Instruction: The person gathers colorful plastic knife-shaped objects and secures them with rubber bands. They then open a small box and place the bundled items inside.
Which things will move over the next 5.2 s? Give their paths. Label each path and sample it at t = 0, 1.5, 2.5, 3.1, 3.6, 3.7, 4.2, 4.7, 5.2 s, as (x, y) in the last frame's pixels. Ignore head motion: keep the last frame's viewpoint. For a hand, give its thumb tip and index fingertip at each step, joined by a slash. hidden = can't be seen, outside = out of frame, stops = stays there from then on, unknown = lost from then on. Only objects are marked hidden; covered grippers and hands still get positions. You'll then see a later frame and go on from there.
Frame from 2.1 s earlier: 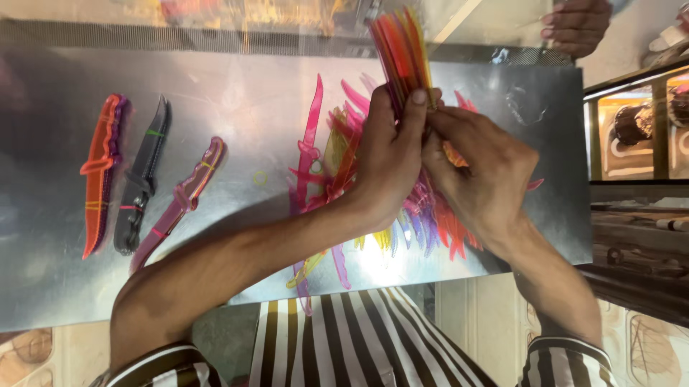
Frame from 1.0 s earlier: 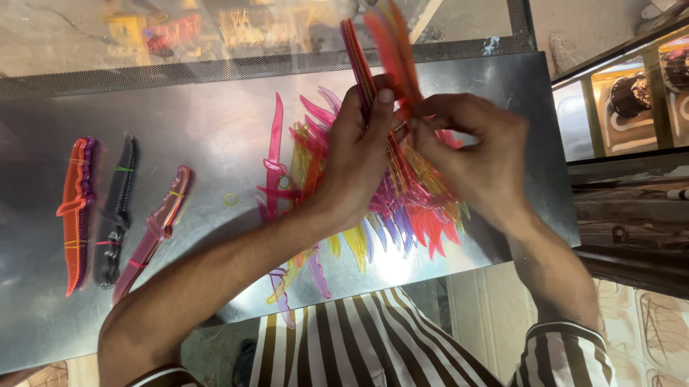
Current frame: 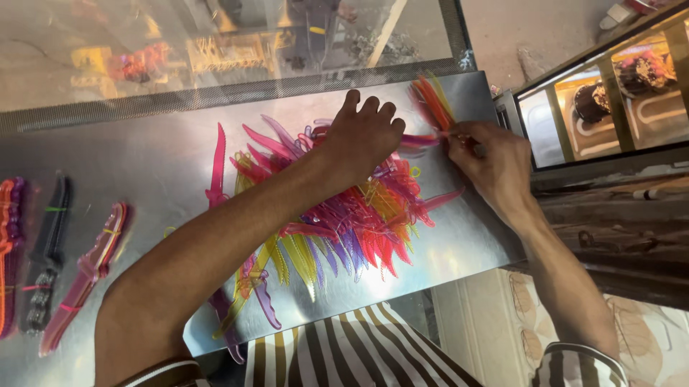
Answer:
orange and yellow plastic knife bundle: (436, 111) (176, 217) (50, 247) (52, 250) outside outside outside (113, 270) (82, 311)
bunch of purple, yellow and red plastic knives: (404, 142) hidden (295, 131) stops
left hand: (365, 162)/(385, 132) (26, 194)/(68, 151) outside outside outside outside outside outside (93, 316)/(100, 297)

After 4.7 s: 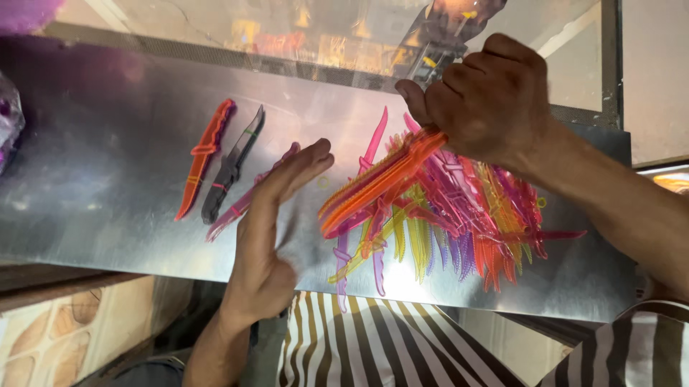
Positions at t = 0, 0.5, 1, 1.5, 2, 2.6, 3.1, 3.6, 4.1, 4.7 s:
orange and yellow plastic knife bundle: (388, 177) (338, 200) (268, 226) (275, 202) (296, 210) (317, 203) (352, 205) (348, 212) (344, 216) (353, 202)
yellow rubber band: (323, 183) (323, 183) (323, 183) (330, 191) (338, 200) (381, 185) (422, 172) (410, 190) (396, 211) (409, 191)
left hand: (344, 248)/(319, 153) (352, 205)/(341, 197) (284, 234)/(290, 237) (289, 219)/(296, 225) (326, 225)/(324, 202) (338, 216)/(334, 208) (374, 230)/(363, 214) (356, 224)/(352, 194) (343, 209)/(340, 188) (320, 199)/(350, 176)
right hand: (403, 88)/(458, 119) (319, 161)/(375, 159) (323, 154)/(308, 133) (323, 182)/(320, 170) (338, 215)/(337, 202) (382, 240)/(362, 240) (410, 215)/(393, 173) (365, 232)/(364, 226) (410, 258)/(376, 201) (402, 227)/(382, 184)

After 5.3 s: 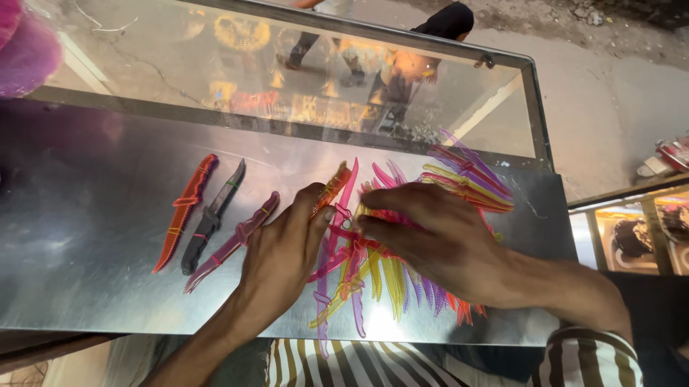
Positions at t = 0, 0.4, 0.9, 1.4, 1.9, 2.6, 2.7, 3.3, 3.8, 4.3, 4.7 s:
orange and yellow plastic knife bundle: (326, 199) (357, 228) (375, 211) (353, 220) (271, 231) (244, 313) (254, 284) (274, 272) (268, 288) (296, 271) (320, 259)
left hand: (328, 214)/(324, 196) (355, 243)/(354, 247) (366, 239)/(372, 247) (347, 229)/(367, 240) (250, 229)/(284, 210) (276, 278)/(259, 277) (285, 277)/(269, 275) (264, 286)/(294, 273) (294, 296)/(297, 279) (338, 270)/(319, 262) (354, 250)/(350, 244)
right hand: (372, 235)/(362, 208) (365, 211)/(354, 204) (377, 228)/(366, 221) (386, 226)/(374, 212) (349, 288)/(347, 275) (375, 234)/(366, 221) (385, 223)/(377, 213) (371, 282)/(367, 257) (357, 211)/(355, 206) (355, 218)/(355, 206) (372, 254)/(370, 244)

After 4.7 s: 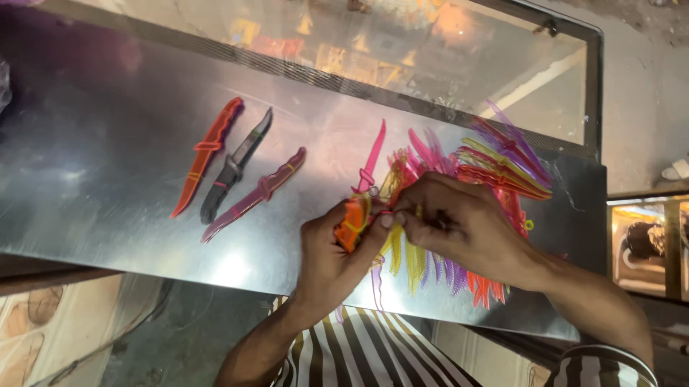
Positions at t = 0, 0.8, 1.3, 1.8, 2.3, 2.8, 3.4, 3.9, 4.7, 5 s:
orange and yellow plastic knife bundle: (353, 223) (287, 186) (285, 192) (392, 178) (422, 246) (380, 200) (352, 237) (330, 177) (180, 145) (180, 145)
pink rubber band: (389, 213) (415, 226) (431, 209) (445, 195) (438, 247) (409, 220) hidden hidden hidden hidden
left hand: (390, 218)/(385, 211) (285, 163)/(309, 177) (243, 187)/(296, 188) (382, 237)/(351, 210) (423, 267)/(422, 235) (387, 212)/(404, 198) (389, 230)/(413, 217) (330, 203)/(324, 161) (341, 184)/(333, 157) (357, 192)/(349, 171)
right hand: (406, 224)/(406, 214) (402, 250)/(400, 214) (372, 235)/(370, 208) (464, 226)/(443, 205) (448, 267)/(444, 247) (451, 319)/(440, 275) (462, 283)/(438, 233) (431, 259)/(422, 247) (420, 202)/(387, 182) (391, 166)/(372, 159)

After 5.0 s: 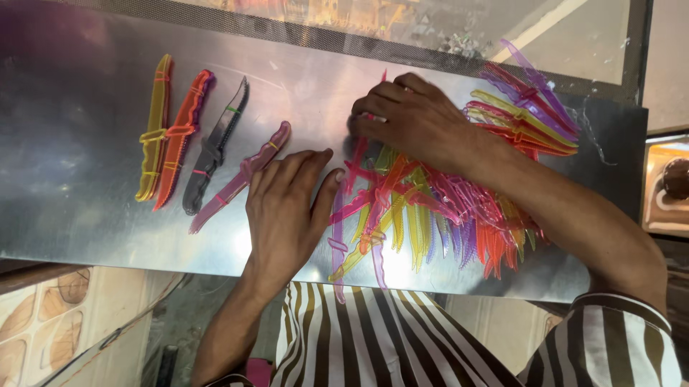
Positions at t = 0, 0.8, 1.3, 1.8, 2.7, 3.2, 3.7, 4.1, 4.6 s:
pink plastic knives: (362, 142) (309, 190) (278, 187) (325, 190) (253, 193) (306, 197) (321, 218) (304, 221) (274, 211)
light pink translucent plastic knife: (377, 247) (377, 247) (372, 152) (339, 178) hidden hidden hidden hidden hidden
left hand: (338, 173)/(328, 150) (304, 173)/(337, 163) (283, 173)/(317, 156) (311, 168)/(355, 159) (248, 163)/(284, 182) (313, 191)/(350, 204) (322, 194)/(365, 216) (307, 185)/(364, 207) (265, 174)/(297, 207)
right hand: (380, 137)/(358, 130) (379, 164)/(375, 142) (369, 120)/(369, 114) (347, 122)/(346, 108) (352, 189)/(336, 186) (370, 190)/(341, 173) (347, 179)/(302, 100) (336, 190)/(300, 134) (393, 165)/(364, 144)

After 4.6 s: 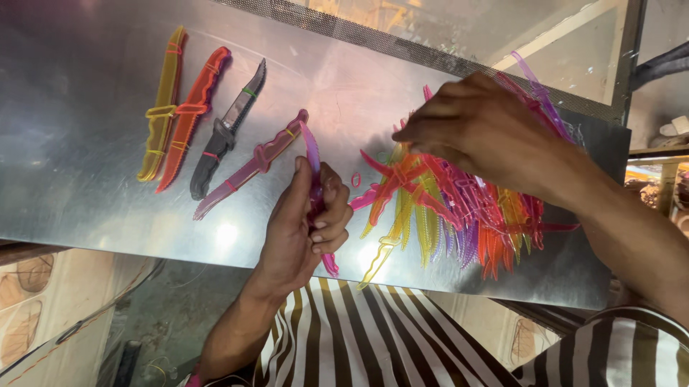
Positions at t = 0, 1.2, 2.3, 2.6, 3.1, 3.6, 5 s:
pink plastic knives: (318, 199) (348, 206) (365, 200) (378, 199) (358, 192) (374, 203) (309, 196)
left hand: (301, 162)/(333, 197) (325, 172)/(368, 200) (349, 166)/(384, 187) (357, 167)/(392, 176) (331, 163)/(369, 141) (349, 169)/(386, 208) (292, 179)/(320, 203)
right hand: (424, 162)/(397, 139) (435, 149)/(436, 135) (448, 160)/(444, 148) (406, 198)/(410, 169) (366, 189)/(359, 154) (385, 185)/(378, 113) (449, 134)/(446, 118)

